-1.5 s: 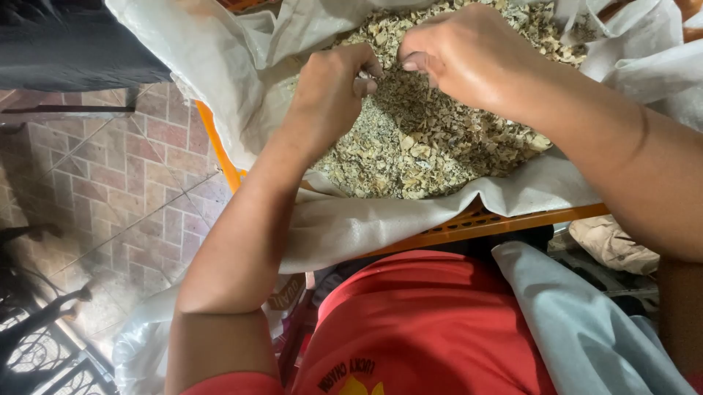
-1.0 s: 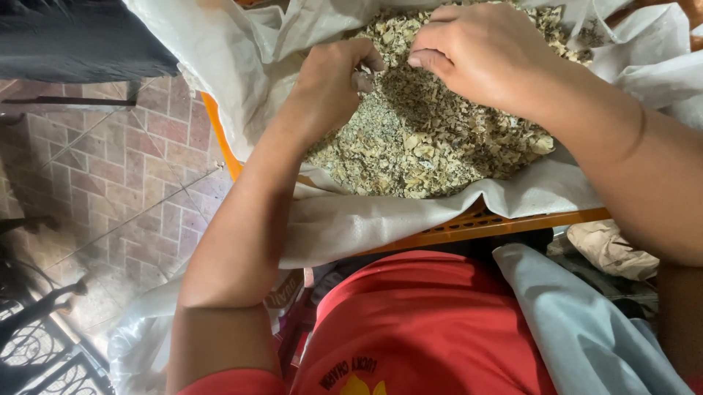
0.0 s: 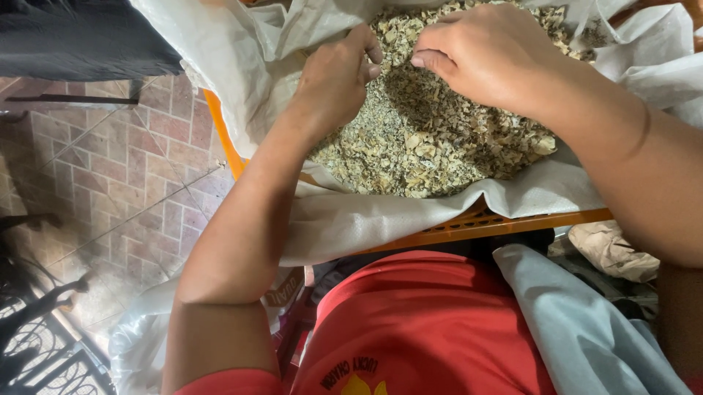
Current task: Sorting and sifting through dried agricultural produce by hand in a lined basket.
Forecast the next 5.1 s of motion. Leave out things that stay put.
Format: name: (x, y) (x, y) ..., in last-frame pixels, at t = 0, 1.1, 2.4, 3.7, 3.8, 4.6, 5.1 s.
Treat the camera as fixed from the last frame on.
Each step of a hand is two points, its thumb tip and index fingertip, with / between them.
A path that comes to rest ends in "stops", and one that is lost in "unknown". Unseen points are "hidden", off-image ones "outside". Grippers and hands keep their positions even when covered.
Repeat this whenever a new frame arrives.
left hand: (369, 70)/(374, 65) (370, 65)/(370, 72) (376, 75)/(378, 79) (403, 52)/(401, 44) (400, 49)/(397, 40) (400, 46)/(393, 43) (393, 51)/(385, 59)
right hand: (417, 59)/(434, 68) (419, 59)/(438, 67) (417, 51)/(419, 56) (423, 51)/(411, 31) (412, 65)/(404, 33) (405, 53)/(403, 37) (412, 44)/(413, 37)

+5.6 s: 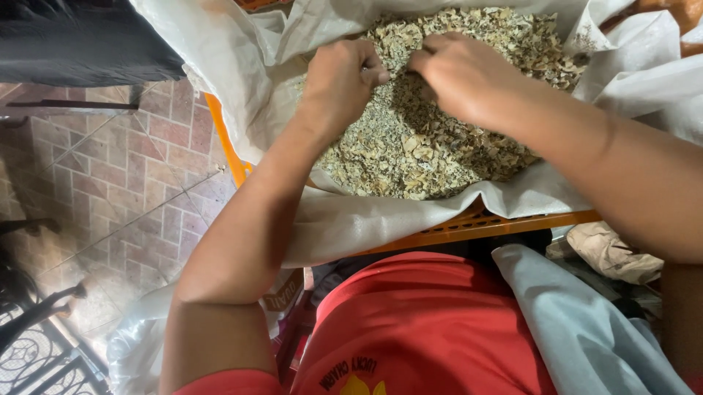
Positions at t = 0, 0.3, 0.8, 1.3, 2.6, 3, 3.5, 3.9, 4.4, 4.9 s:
dried produce flakes and seeds: (437, 115) (436, 116) (439, 114) (440, 107) (440, 110) (440, 103) (441, 103) stops
left hand: (377, 72)/(381, 82) (365, 80)/(378, 85) (370, 81)/(380, 99) (380, 130)/(386, 112) (372, 104)/(380, 113) (374, 125)/(380, 115) (367, 113)/(371, 101) (376, 121)/(372, 120) (371, 122)/(364, 116) (368, 109)/(366, 109)
right hand: (446, 86)/(423, 78) (458, 84)/(413, 79) (440, 75)/(422, 82) (417, 139)/(421, 129) (441, 100)/(433, 109) (409, 135)/(405, 136) (431, 119)/(415, 119) (426, 108)/(412, 111) (411, 137)/(389, 136) (422, 105)/(405, 111)

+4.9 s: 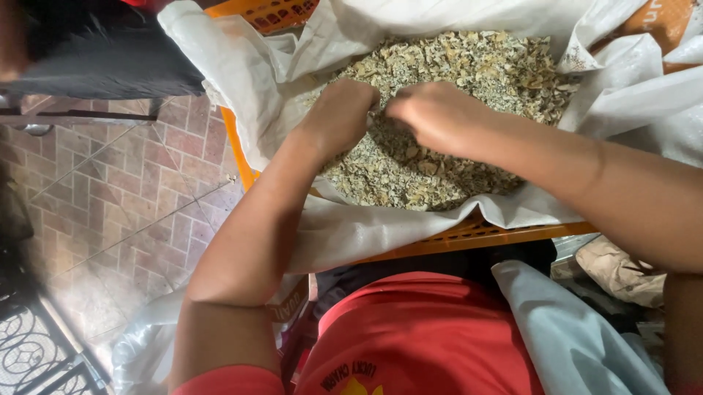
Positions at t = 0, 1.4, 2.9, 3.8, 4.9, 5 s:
left hand: (369, 122)/(367, 121) (379, 122)/(383, 133) (349, 116)/(390, 95) (337, 93)/(353, 90) (369, 86)/(358, 83) (369, 84)/(356, 85)
right hand: (419, 119)/(403, 124) (432, 82)/(423, 90) (436, 120)/(418, 105) (418, 159)/(394, 148) (405, 86)/(409, 85) (400, 87)/(422, 91)

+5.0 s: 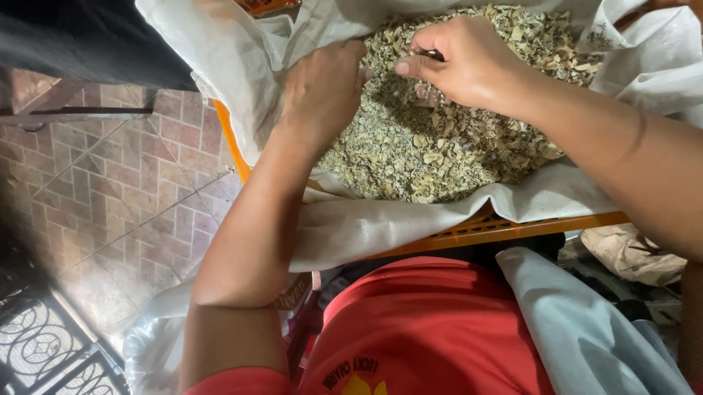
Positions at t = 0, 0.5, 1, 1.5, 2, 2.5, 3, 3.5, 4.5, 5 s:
dried produce flakes and seeds: (448, 116) (445, 116) (449, 104) (450, 102) (448, 112) (442, 110) (439, 112) (438, 114) (443, 100) (440, 99)
left hand: (368, 70)/(354, 71) (370, 73)/(355, 73) (369, 71)/(353, 71) (368, 77)/(352, 81) (355, 76)/(363, 65) (395, 103)/(413, 82) (375, 97)/(393, 100) (374, 123)/(382, 97) (375, 115)/(374, 83) (377, 129)/(379, 124)
right hand: (401, 72)/(426, 76) (405, 70)/(408, 74) (433, 109)/(397, 112) (427, 145)/(382, 120) (394, 77)/(398, 82) (409, 91)/(405, 83) (420, 87)/(415, 95) (420, 92)/(408, 92) (420, 127)/(406, 124) (427, 127)/(435, 139)

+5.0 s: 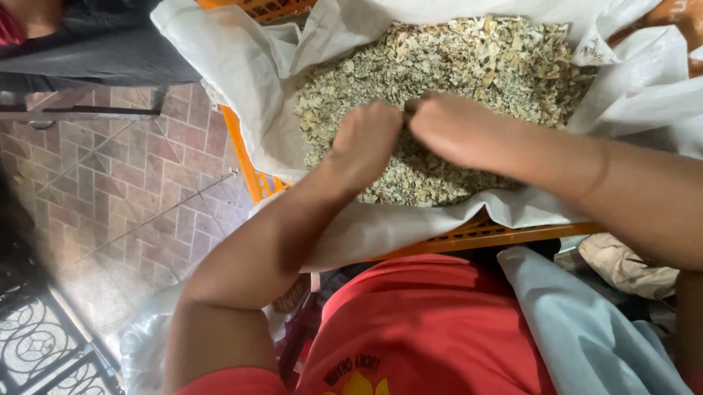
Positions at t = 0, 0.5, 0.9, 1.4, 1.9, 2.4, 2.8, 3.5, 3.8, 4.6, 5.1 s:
left hand: (379, 134)/(382, 129) (343, 93)/(364, 93) (392, 83)/(370, 93) (383, 108)/(388, 100) (352, 84)/(372, 86) (359, 102)/(407, 49) (405, 139)/(419, 92) (366, 117)/(387, 99) (340, 112)/(376, 67) (377, 90)/(371, 94) (378, 71)/(365, 65)
right hand: (428, 132)/(436, 144) (421, 85)/(431, 90) (412, 89)/(409, 91) (440, 102)/(426, 94) (433, 88)/(451, 102) (462, 89)/(430, 78) (486, 102)/(494, 124) (456, 88)/(383, 61) (426, 118)/(385, 120) (465, 110)/(487, 112) (408, 164)/(369, 145)

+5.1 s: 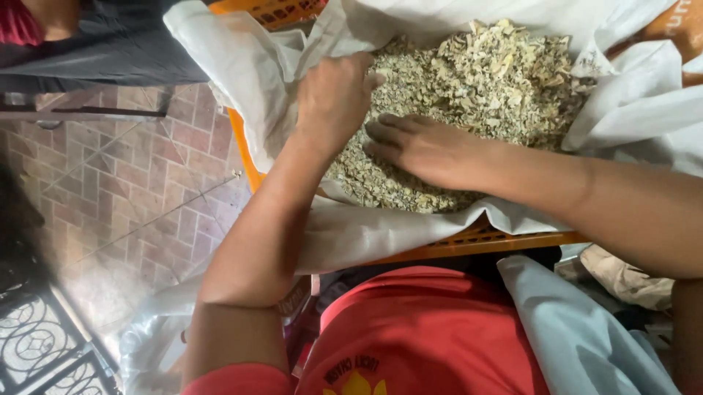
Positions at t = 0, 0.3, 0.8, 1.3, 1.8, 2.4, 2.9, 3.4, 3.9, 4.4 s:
dried produce flakes and seeds: (448, 114) (453, 112) (441, 125) (440, 127) (438, 128) (439, 130) (440, 131) (441, 128) (442, 118) (446, 122)
left hand: (379, 79)/(366, 73) (380, 83)/(368, 74) (385, 57)/(399, 65) (398, 72)/(400, 65) (399, 55)/(402, 62) (388, 67)/(396, 62) (397, 70)/(390, 76) (370, 87)/(378, 85) (371, 141)/(374, 117) (353, 105)/(367, 110)
right hand: (407, 170)/(368, 151) (417, 161)/(393, 155) (409, 59)/(403, 69) (423, 63)/(418, 58) (409, 79)/(399, 73) (413, 71)/(401, 67) (406, 78)/(403, 81) (418, 84)/(403, 84) (436, 137)/(398, 116) (434, 107)/(408, 104)

